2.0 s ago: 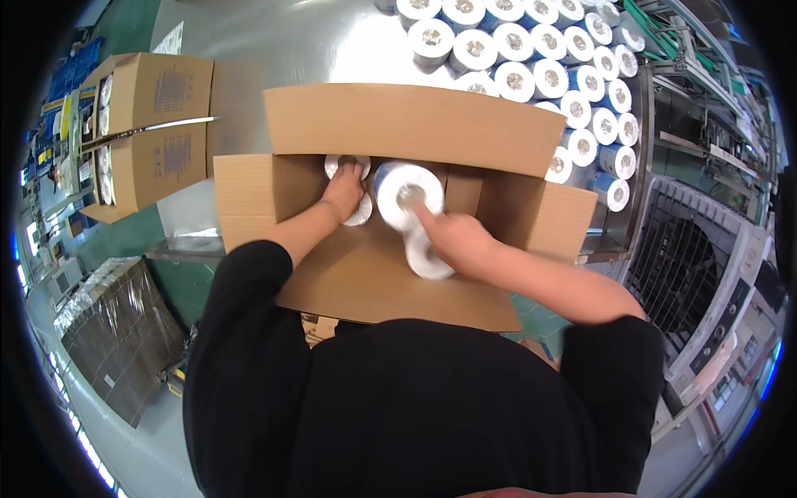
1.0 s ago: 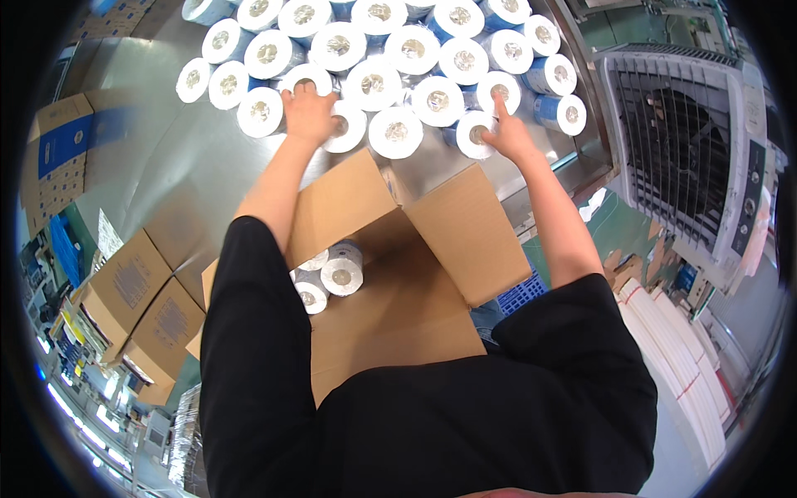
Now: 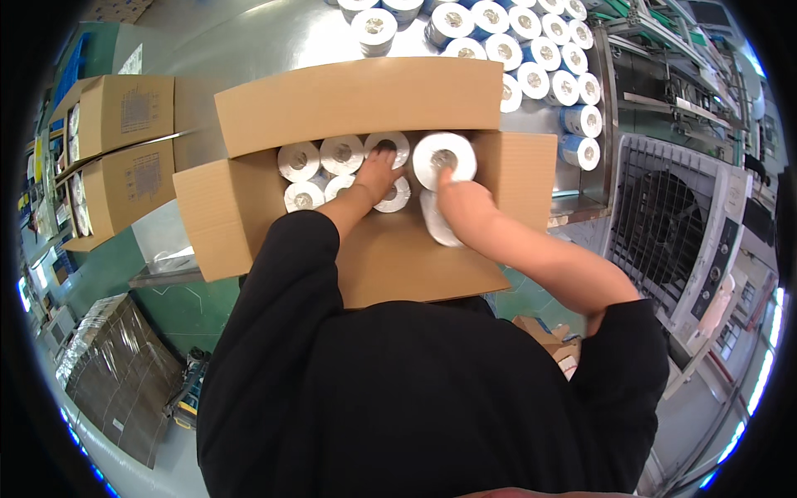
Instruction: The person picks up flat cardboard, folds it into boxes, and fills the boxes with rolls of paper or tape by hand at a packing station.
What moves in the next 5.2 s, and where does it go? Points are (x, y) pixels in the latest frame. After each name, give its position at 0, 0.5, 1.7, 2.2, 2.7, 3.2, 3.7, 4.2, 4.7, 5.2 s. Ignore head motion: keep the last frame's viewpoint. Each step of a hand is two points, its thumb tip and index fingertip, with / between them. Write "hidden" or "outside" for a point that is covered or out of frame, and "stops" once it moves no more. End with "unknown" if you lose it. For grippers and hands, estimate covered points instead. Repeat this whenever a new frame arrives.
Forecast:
brown cardboard box: (374, 193) (384, 205) (367, 184) stops
pair of wrapped paper rolls: (389, 172) (364, 133) (364, 133) (364, 133) (364, 133) (364, 133) hidden hidden hidden hidden
pair of wrapped paper rolls: (443, 187) (440, 148) (440, 148) (440, 148) (440, 148) (440, 148) hidden hidden hidden hidden
pair of wrapped paper rolls: (461, 74) (461, 74) (281, 196) (284, 183) (284, 183) (284, 183) (284, 183) (284, 183) hidden hidden
pair of wrapped paper rolls: (519, 87) (519, 87) (416, 206) (329, 174) (329, 174) (329, 174) (329, 174) (329, 174) (329, 174) hidden
pair of wrapped paper rolls: hidden hidden hidden (376, 10) (368, 30) (287, 6) (377, 176) stops
pair of wrapped paper rolls: hidden hidden hidden (518, 48) (506, 53) (539, 46) (439, 179) (435, 153) stops
pair of wrapped paper rolls: hidden hidden hidden hidden hidden hidden (415, 11) (415, 11) (405, 12) (256, 192)
pair of wrapped paper rolls: hidden hidden hidden hidden hidden hidden (479, 12) (479, 12) (479, 36) (405, 150)
left hand: (388, 184)/(397, 169) (434, 109)/(428, 108) (279, 220)/(289, 191) (341, 97)/(350, 81) (361, 40)/(381, 27) outside (380, 195)/(388, 177) (410, 28)/(416, 4) (418, 18)/(409, 4) (246, 216)/(255, 189)
right hand: (457, 209)/(450, 168) (408, 185)/(403, 177) (456, 250)/(432, 196) (370, 146)/(363, 132) (498, 70)/(513, 39) (554, 68)/(568, 44) (454, 205)/(448, 164) (487, 42)/(504, 17) (482, 51)/(492, 30) (463, 217)/(439, 147)

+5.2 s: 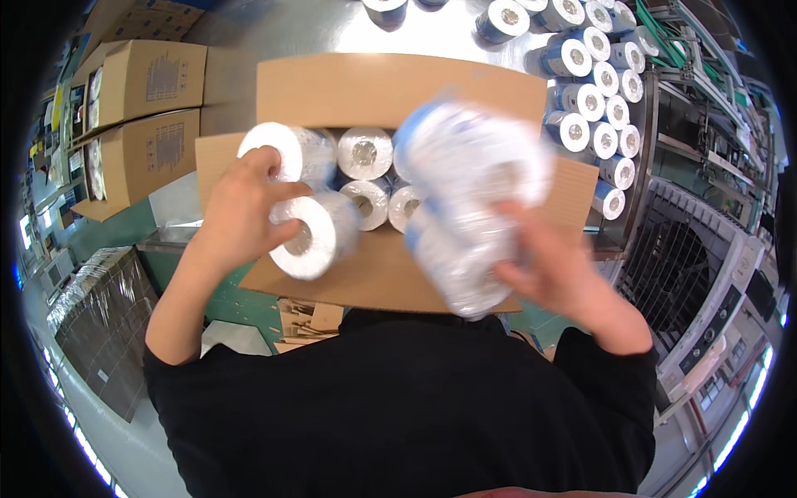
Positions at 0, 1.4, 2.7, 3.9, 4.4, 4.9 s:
brown cardboard box: (392, 187) (392, 187) (372, 179) (202, 196) (164, 223) hidden
pair of wrapped paper rolls: (296, 197) (270, 191) (270, 191) hidden hidden hidden
pair of wrapped paper rolls: (471, 202) (334, 188) (334, 188) hidden hidden hidden
pair of wrapped paper rolls: hidden (309, 39) (399, 188) hidden hidden hidden
pair of wrapped paper rolls: (575, 116) (577, 140) (466, 198) hidden hidden hidden
left hand: (283, 221)/(297, 195) (295, 2)/outside (213, 202)/(191, 189) (253, 186)/(201, 180) (177, 224)/(147, 213) (385, 307)/(364, 301)
right hand: (504, 262)/(500, 200) (571, 137)/(589, 146) (554, 209)/(573, 208) (274, 226)/(272, 186) (510, 233)/(515, 219) (515, 257)/(513, 244)

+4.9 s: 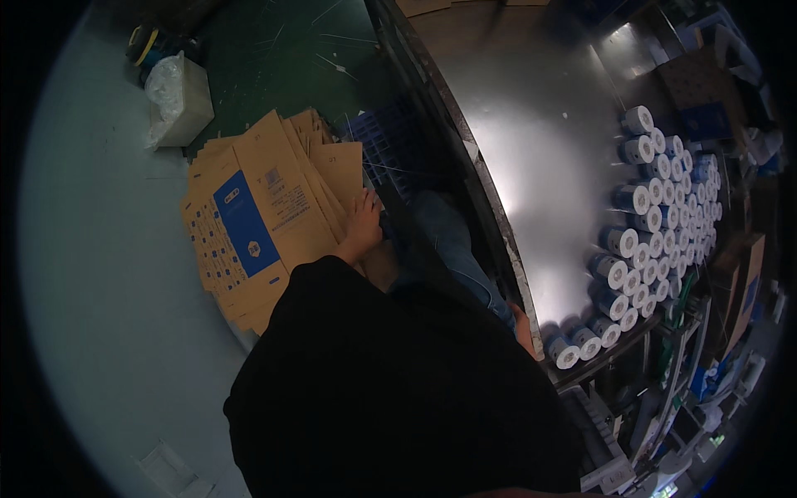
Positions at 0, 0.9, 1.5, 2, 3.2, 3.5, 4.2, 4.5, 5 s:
brown carton with blue print: (249, 218) (243, 227) (568, 205) (604, 236) (602, 212) (613, 217) (562, 133) (573, 186) (582, 237)
left hand: (379, 220)/(377, 194) (297, 261)/(291, 242) (580, 341)/(598, 341) (602, 115)/(638, 94) (598, 184)/(588, 182) (626, 165)/(654, 170) (586, 31)/(593, 27) (582, 39)/(586, 74) (600, 132)/(588, 146)
right hand: (501, 311)/(504, 303) (498, 321)/(504, 311) (563, 316)/(577, 306) (620, 346)/(647, 354) (639, 264)/(625, 279) (633, 302)/(643, 307) (582, 246)/(565, 236) (641, 297)/(642, 278) (600, 140)/(592, 141)

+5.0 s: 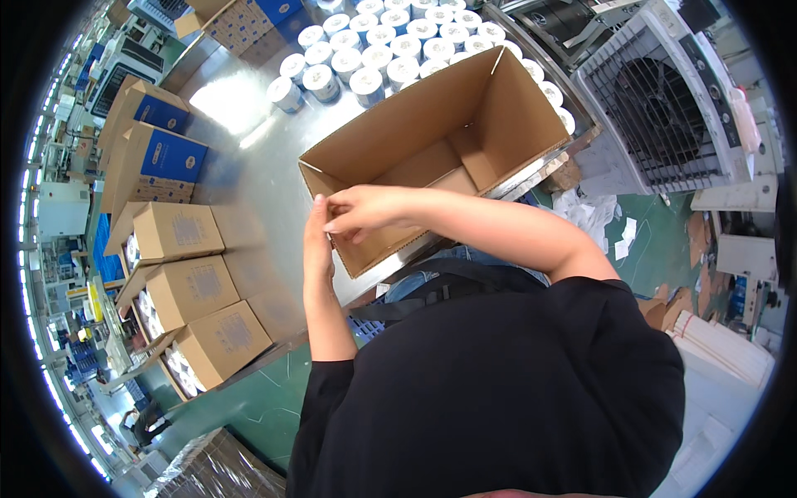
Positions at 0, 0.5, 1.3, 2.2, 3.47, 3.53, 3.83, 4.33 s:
brown carton with blue print: (430, 156) (430, 173) (401, 208) (406, 224) stops
pair of wrapped paper rolls: hidden hidden hidden (391, 101) (333, 203) stops
pair of wrapped paper rolls: hidden hidden hidden (461, 88) (371, 211) stops
pair of wrapped paper rolls: hidden hidden hidden hidden (341, 79) (341, 79) (353, 91) (320, 83)
pair of wrapped paper rolls: hidden hidden hidden hidden (399, 59) (399, 59) (423, 80) (449, 48)
left hand: (320, 199)/(338, 195) (317, 217)/(320, 222) (403, 111)/(379, 125) (398, 107)/(391, 99) (329, 98)/(339, 83) (339, 104)/(351, 91) (350, 116)/(360, 105) (318, 99)/(315, 88)
right hand: (332, 221)/(334, 209) (543, 120)/(545, 109) (493, 168)/(486, 142) (467, 99)/(465, 78) (384, 102)/(382, 89) (409, 87)/(408, 71) (430, 96)/(428, 75) (467, 58)/(468, 38)

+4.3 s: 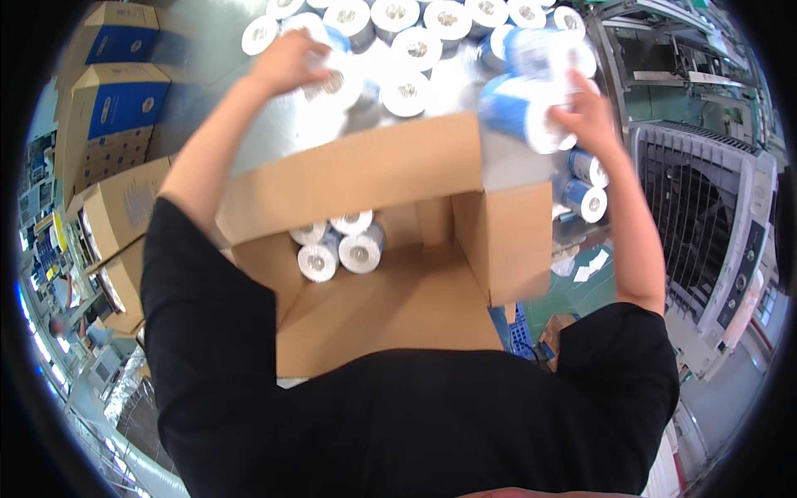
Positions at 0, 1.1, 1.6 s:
pair of wrapped paper rolls: (324, 62) (389, 239) (389, 239)
pair of wrapped paper rolls: (538, 87) (439, 224) (427, 231)
left hand: (317, 76)/(319, 54) (398, 226)/(418, 200) (402, 92)/(424, 77)
right hand: (553, 110)/(568, 75) (443, 240)/(441, 202) (578, 189)/(588, 168)

